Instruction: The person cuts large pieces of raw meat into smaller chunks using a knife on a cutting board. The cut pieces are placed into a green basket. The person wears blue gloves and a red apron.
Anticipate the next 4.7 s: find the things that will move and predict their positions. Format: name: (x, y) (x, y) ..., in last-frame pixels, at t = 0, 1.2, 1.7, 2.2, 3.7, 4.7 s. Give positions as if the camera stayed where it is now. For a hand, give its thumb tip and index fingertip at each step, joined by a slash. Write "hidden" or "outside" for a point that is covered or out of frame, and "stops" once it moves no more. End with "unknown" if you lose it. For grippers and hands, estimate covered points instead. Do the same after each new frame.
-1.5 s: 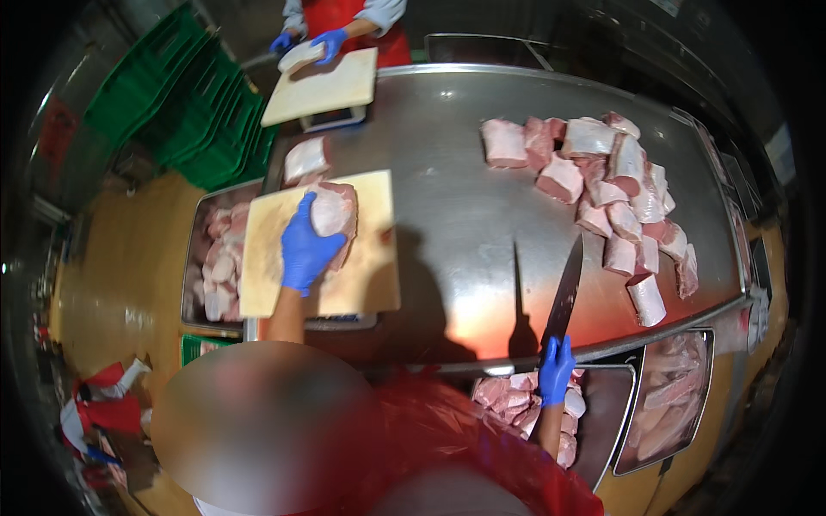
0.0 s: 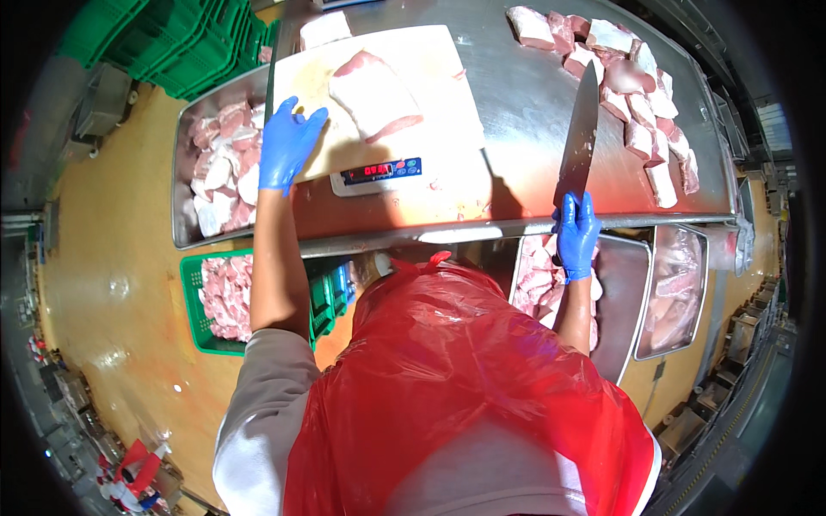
large knife with black handle: (577, 152) (589, 168) (550, 115) (423, 106) (427, 114) (456, 80)
left hand: (321, 111)/(292, 102) (299, 105)/(301, 78) (339, 134)/(339, 110) (347, 126)/(341, 114) (337, 156)/(328, 142) (345, 48)/(343, 38)
right hand: (566, 198)/(565, 195) (578, 205)/(574, 204) (549, 166)/(547, 168) (451, 155)/(455, 148) (481, 158)/(485, 149) (445, 91)/(437, 99)

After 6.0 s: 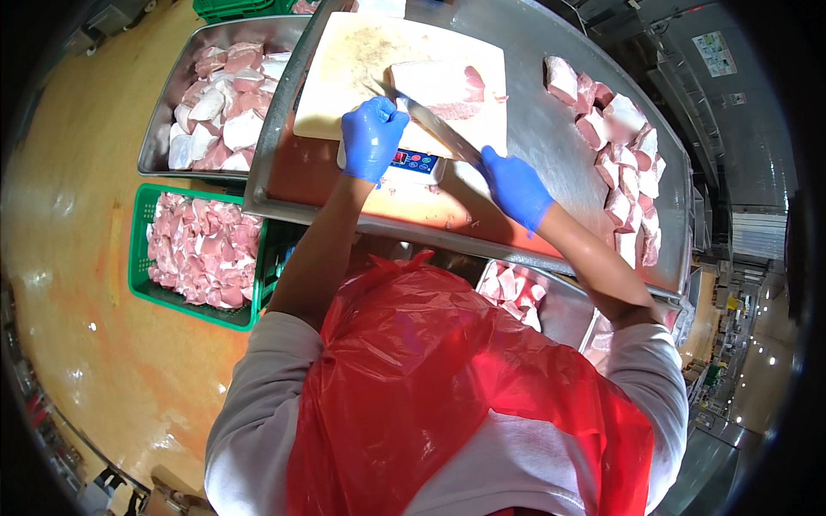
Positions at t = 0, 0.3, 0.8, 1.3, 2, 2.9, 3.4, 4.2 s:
large knife with black handle: (441, 130) (476, 146) (503, 166) (449, 43) (607, 250) (595, 280) (610, 261) (509, 175)
oblong fat-capped pork piece: (438, 92) (438, 92) (438, 92) (391, 55) hidden hidden hidden hidden
broad fat-capped pork piece: (560, 79) (560, 79) (560, 79) (560, 79) (560, 79) (550, 84) (586, 203) (409, 77)
left hand: (401, 114)/(395, 119) (391, 125)/(382, 135) (305, 145)/(303, 146) (190, 235)/(184, 220) (556, 125)/(562, 115) (556, 91)/(548, 63) (570, 182)/(585, 194) (346, 114)/(349, 97)
right hand: (485, 173)/(488, 160) (523, 196)/(521, 183) (546, 194)/(543, 184) (451, 46)/(436, 47) (591, 260)/(583, 258) (579, 290)/(575, 286) (591, 274)/(585, 272) (494, 208)/(495, 210)

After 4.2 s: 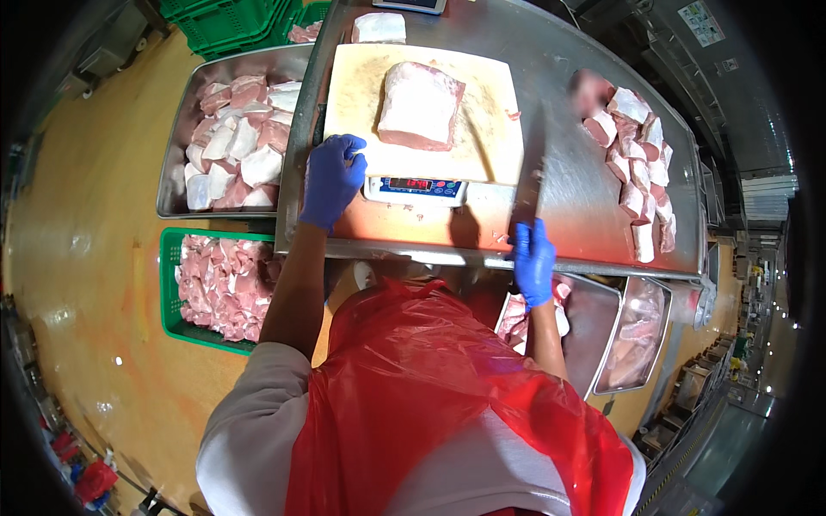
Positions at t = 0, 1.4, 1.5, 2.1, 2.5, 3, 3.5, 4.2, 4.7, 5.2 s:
large knife with black handle: (529, 188) (437, 158) (449, 164) (540, 143) (486, 144) (427, 125) (487, 116) (381, 128) (566, 157) (539, 147)
broad fat-capped pork piece: (421, 106) (421, 106) (421, 106) (426, 103) (438, 103) (438, 103) (438, 103) (438, 103) (438, 103) (449, 110)
small pork trimming: hidden hidden hidden hidden hidden hidden hidden (409, 148) (267, 244) hidden
left hand: (366, 150)/(366, 134) (332, 165)/(331, 168) (325, 171)/(324, 174) (446, 108)/(403, 62) (420, 128)/(391, 109) (367, 186)/(360, 182) (433, 149)/(434, 143) (422, 160)/(419, 161) (256, 248)/(246, 246) (443, 129)/(467, 93)
right hand: (518, 223)/(519, 224) (485, 199)/(484, 181) (498, 208)/(499, 190) (536, 193)/(534, 191) (508, 194)/(512, 192) (476, 144)/(476, 135) (517, 154)/(519, 152) (434, 138)/(430, 135) (584, 192)/(584, 185) (539, 193)/(536, 190)

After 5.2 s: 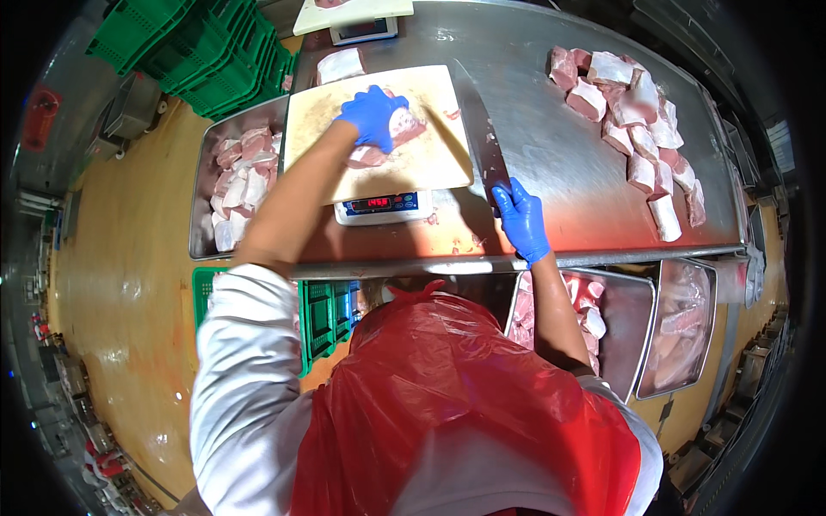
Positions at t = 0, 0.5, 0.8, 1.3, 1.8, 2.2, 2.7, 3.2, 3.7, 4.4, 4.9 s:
large knife with black handle: (485, 142) (425, 162) (316, 139) (466, 192) (345, 163) (482, 188) (523, 127) (411, 137) (421, 177) (339, 115) (465, 204)
broad fat-capped pork piece: (385, 132) (350, 138) (350, 138) (350, 138) (350, 138) (350, 138) (365, 142) (364, 133) stops
pink pork trimming: hidden hidden (355, 174) (353, 177) (351, 182) (259, 273) hidden hidden hidden hidden hidden
wide thin pork slice: hidden hidden hidden hidden hidden hidden hidden hidden hidden (360, 146) (345, 165)
left hand: (387, 151)/(406, 110) (353, 188)/(333, 159) (357, 179)/(350, 172) (335, 183)/(329, 179) (358, 191)/(345, 179) (267, 278)/(259, 273) (404, 136)/(362, 111) (367, 158)/(356, 151) (323, 178)/(326, 179) (364, 155)/(363, 161) (329, 170)/(324, 182)
right hand: (495, 189)/(496, 187) (460, 204)/(466, 198) (365, 163)/(367, 153) (520, 212)/(520, 199) (396, 184)/(386, 167) (520, 229)/(520, 211) (497, 161)/(503, 148) (437, 174)/(443, 168) (461, 215)/(463, 205) (367, 147)/(372, 136) (508, 241)/(503, 222)

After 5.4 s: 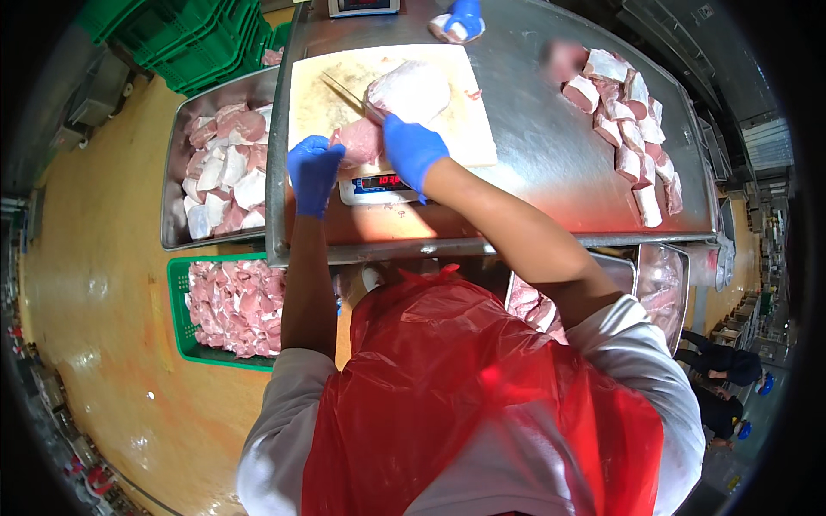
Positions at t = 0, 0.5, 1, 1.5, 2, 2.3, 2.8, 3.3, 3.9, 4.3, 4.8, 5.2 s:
large knife with black handle: (364, 103) (527, 185) (540, 142) (528, 177) (382, 104) (485, 185) (365, 109) (488, 166) (469, 172) (525, 145) (376, 113) (427, 162)
broad fat-capped pork piece: (408, 94) (408, 94) (411, 110) (404, 115) stops
wide thin pork slice: (357, 142) (219, 273) hidden hidden hidden hidden hidden hidden hidden hidden hidden hidden
thin pork slice: hidden hidden hidden hidden hidden hidden (385, 148) (379, 166) (317, 210) hidden hidden hidden
left hand: (337, 150)/(331, 161) (212, 269)/(198, 266) (428, 111)/(411, 65) (339, 136)/(347, 128) (364, 198)/(362, 186) (332, 198)/(326, 186) (388, 153)/(377, 158) (361, 178)/(344, 180) (298, 213)/(291, 213) (259, 223)/(252, 216) (366, 196)/(368, 185) (314, 220)/(311, 209)
right hand: (399, 147)/(399, 132) (540, 228)/(545, 219) (536, 191)/(544, 189) (529, 220)/(530, 219) (425, 140)/(429, 133) (523, 203)/(529, 196) (412, 147)/(415, 137) (539, 181)/(534, 174) (497, 189)/(496, 177) (526, 191)/(528, 189) (419, 156)/(421, 146) (483, 196)/(476, 183)

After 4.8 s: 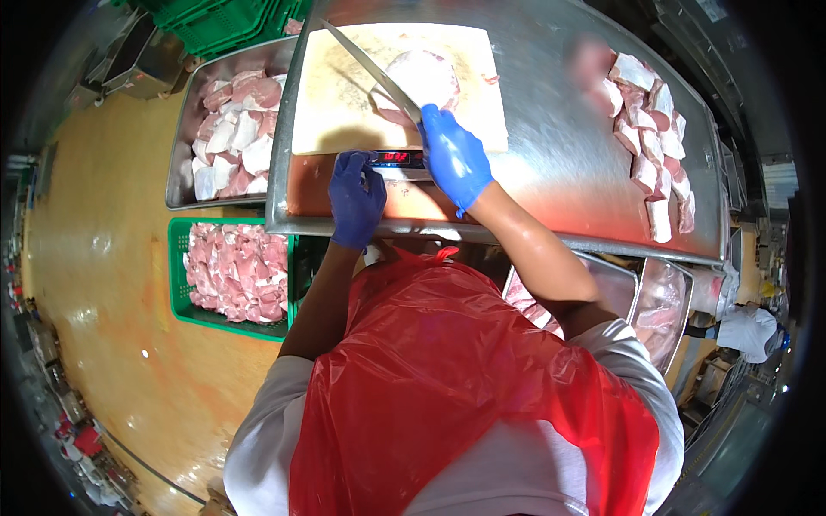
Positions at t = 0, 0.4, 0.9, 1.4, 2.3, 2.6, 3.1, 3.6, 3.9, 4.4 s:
large knife with black handle: (387, 84) (437, 141) (386, 156) (416, 155) (535, 151) (512, 107) (419, 96) (451, 143) (453, 109) (401, 119)
left hand: (369, 167)/(372, 156) (314, 187)/(312, 176) (372, 157)/(337, 130) (206, 266)/(188, 266) (383, 115)/(425, 98) (422, 109)/(431, 83) (330, 162)/(336, 143) (294, 177)/(294, 166) (377, 122)/(369, 110) (364, 122)/(358, 120)
right hand: (427, 132)/(431, 123) (490, 183)/(485, 168) (436, 200)/(437, 188) (469, 204)/(472, 193) (543, 198)/(549, 195) (522, 158)/(527, 157) (447, 146)/(454, 144) (503, 179)/(501, 164) (502, 162)/(504, 153) (457, 142)/(454, 131)

